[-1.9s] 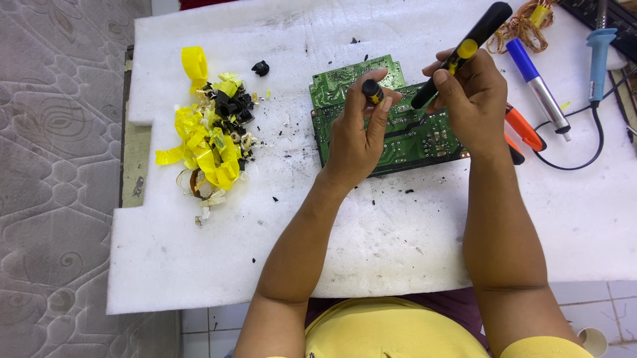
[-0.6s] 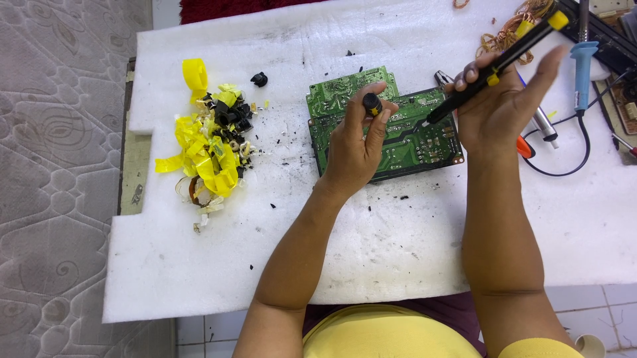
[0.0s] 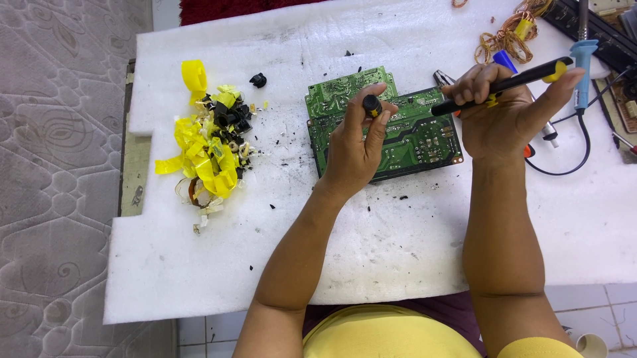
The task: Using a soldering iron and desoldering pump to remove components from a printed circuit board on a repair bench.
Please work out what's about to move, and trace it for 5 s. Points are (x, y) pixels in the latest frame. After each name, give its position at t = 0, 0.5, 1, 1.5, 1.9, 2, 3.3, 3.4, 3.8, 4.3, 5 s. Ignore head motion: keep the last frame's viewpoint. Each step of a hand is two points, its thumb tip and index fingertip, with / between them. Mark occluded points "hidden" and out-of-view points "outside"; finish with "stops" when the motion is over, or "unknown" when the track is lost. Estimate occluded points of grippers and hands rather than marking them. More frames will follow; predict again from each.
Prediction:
black and yellow desoldering pump: (495, 88) (458, 88) (449, 83) (481, 75) (451, 81) (459, 78) (473, 76) (448, 85) (467, 79) (465, 78) (454, 82)
small black and yellow screwdriver: (373, 109) (374, 111) (378, 111) (359, 107) (348, 100) (349, 100) (342, 94) stops
left hand: (384, 116)/(380, 90) (385, 117)/(382, 90) (388, 117)/(385, 92) (372, 111)/(366, 85) (357, 105)/(350, 78) stops
right hand: (576, 85)/(484, 102) (471, 77)/(447, 94) (452, 73)/(440, 89) (490, 69)/(469, 70) (428, 81)/(431, 77) (437, 76)/(440, 74) (454, 68)/(452, 71) (431, 77)/(433, 79) (448, 69)/(448, 72) (447, 70)/(448, 72) (433, 76)/(435, 75)

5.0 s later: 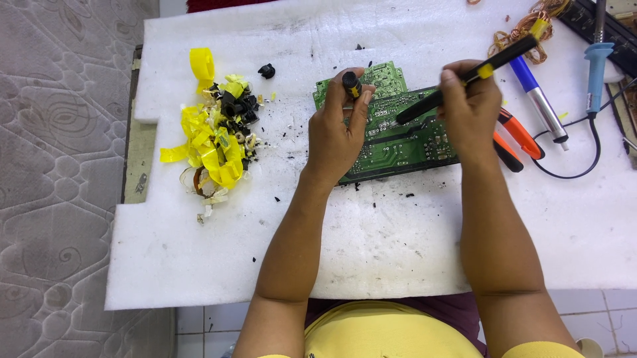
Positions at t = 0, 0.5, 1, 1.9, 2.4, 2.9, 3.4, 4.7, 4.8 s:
black and yellow desoldering pump: (466, 80) (465, 80) (468, 79) (458, 80) (468, 79) (486, 74) (483, 73) (452, 91) (445, 92)
small black and yellow screwdriver: (354, 89) (354, 90) (354, 90) (337, 85) (340, 85) (344, 86) (344, 86) (344, 92) (347, 93)
left hand: (366, 98)/(360, 75) (366, 99)/(360, 75) (367, 98)/(360, 74) (350, 92)/(342, 70) (353, 92)/(346, 72) (356, 94)/(350, 73) (358, 94)/(352, 74) (362, 102)/(325, 58) (364, 101)/(325, 57)
right hand: (445, 73)/(447, 72) (444, 75)/(446, 73) (447, 74)/(449, 73) (440, 72)/(444, 71) (445, 71)/(451, 70) (463, 65)/(467, 63) (458, 66)/(463, 62) (424, 87)/(438, 75) (420, 89)/(436, 75)

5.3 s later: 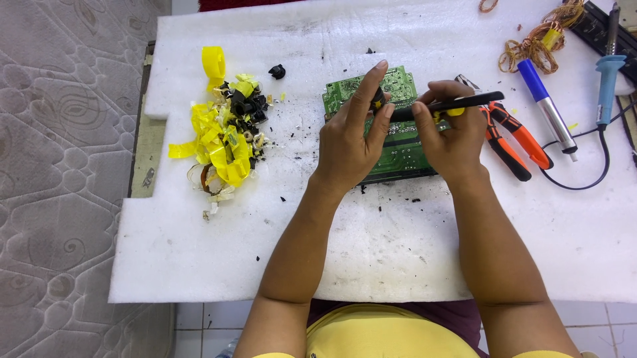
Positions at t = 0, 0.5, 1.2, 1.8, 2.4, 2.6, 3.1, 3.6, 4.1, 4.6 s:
black and yellow desoldering pump: (443, 106) (435, 113) (502, 84) (469, 93) (470, 90) (496, 83) (482, 90) (470, 92) (462, 92) (467, 91)
small black and yellow screwdriver: (377, 102) (374, 103) (344, 94) (350, 96) (353, 95) (353, 92) (359, 93) stops
left hand: (389, 109)/(379, 71) (379, 109)/(383, 78) (355, 100)/(344, 76) (362, 103)/(347, 73) (363, 103)/(354, 69) (361, 104)/(352, 66) (367, 108)/(358, 66) (368, 108)/(359, 66) (369, 111)/(361, 66) (368, 115)/(357, 65)
right hand: (419, 102)/(436, 87) (411, 105)/(424, 91) (473, 73)/(491, 66) (448, 84)/(464, 74) (450, 82)/(467, 72) (471, 73)/(488, 67) (458, 79)/(474, 70) (450, 82)/(465, 73) (442, 83)/(457, 74) (445, 84)/(460, 73)

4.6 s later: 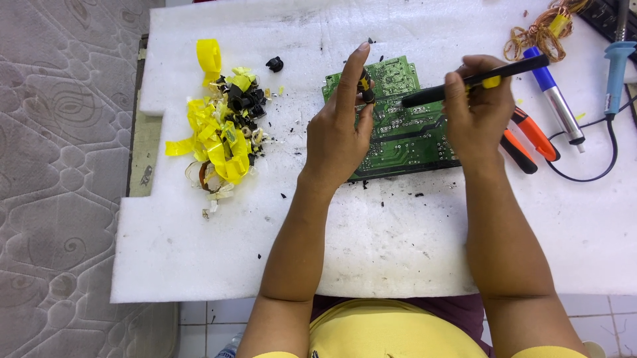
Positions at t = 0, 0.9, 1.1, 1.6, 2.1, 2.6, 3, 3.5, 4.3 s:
black and yellow desoldering pump: (474, 82) (441, 94) (457, 88) (441, 96) (451, 92) (438, 97) (427, 93) (440, 79) (514, 82)
small black and yellow screwdriver: (364, 87) (340, 81) (342, 80) (343, 81) (345, 81) (345, 81) (347, 81) (348, 81) (367, 87)
left hand: (370, 108)/(358, 56) (349, 100)/(330, 48) (348, 99)/(333, 49) (348, 99)/(336, 49) (350, 95)/(339, 51) (351, 96)/(339, 51) (350, 96)/(342, 52) (351, 97)/(343, 52) (374, 105)/(358, 55)
right hand: (450, 74)/(466, 62) (420, 91)/(433, 77) (432, 84)/(446, 73) (419, 92)/(432, 81) (425, 88)/(438, 78) (413, 95)/(427, 83) (402, 103)/(407, 92) (423, 86)/(430, 78) (603, 81)/(503, 90)

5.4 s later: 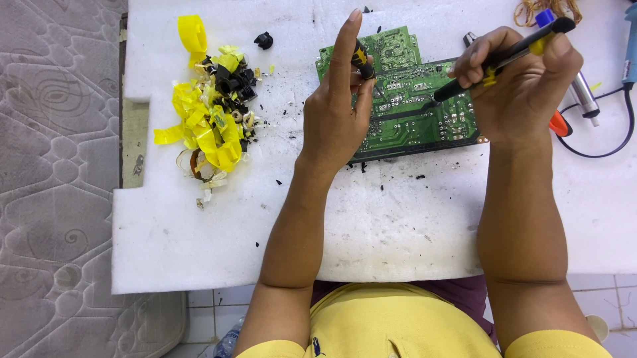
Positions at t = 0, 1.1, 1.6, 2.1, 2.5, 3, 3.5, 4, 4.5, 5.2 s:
black and yellow desoldering pump: (500, 62) (497, 51) (476, 55) (483, 52) (473, 50) (472, 49) (473, 53) (483, 47) (493, 46) (501, 47)
right hand: (558, 38)/(478, 62) (526, 35)/(481, 46) (447, 62)/(453, 48) (457, 56)/(461, 42) (454, 49)/(452, 42) (454, 41)/(454, 45) (452, 44)/(452, 47) (462, 37)/(463, 43) (464, 37)/(469, 39) (474, 33)/(479, 38)

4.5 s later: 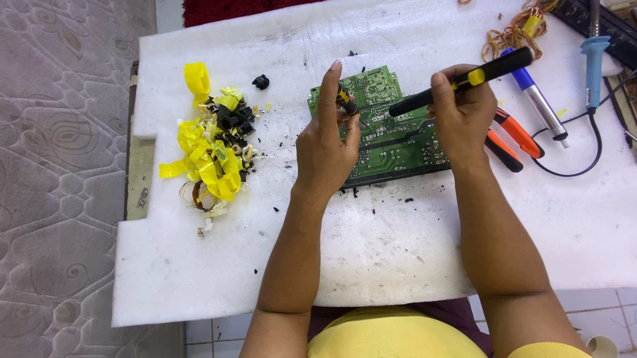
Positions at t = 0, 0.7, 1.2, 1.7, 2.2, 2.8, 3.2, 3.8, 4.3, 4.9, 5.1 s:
black and yellow desoldering pump: (459, 84) (466, 84) (447, 91) (443, 94) (451, 92) (481, 82) (485, 80) (456, 89) (447, 93) (443, 93) (416, 89)
small black and yellow screwdriver: (346, 101) (346, 103) (348, 102) (341, 103) (340, 109) (344, 109) (363, 114) (363, 113) (352, 106) stops
left hand: (357, 119)/(334, 73) (359, 119)/(336, 73) (361, 118)/(335, 73) (357, 119)/(324, 71) (355, 126)/(325, 72) (360, 128)/(330, 75) (378, 134)/(350, 80) (379, 134)/(351, 80) (366, 121)/(335, 77) stops
right hand: (434, 76)/(439, 78) (442, 73)/(446, 77) (422, 83)/(427, 85) (416, 88)/(421, 93) (422, 85)/(427, 90) (455, 73)/(459, 78) (460, 69)/(466, 74) (432, 83)/(435, 90) (420, 87)/(428, 87) (410, 93)/(421, 86) (385, 108)/(394, 96)

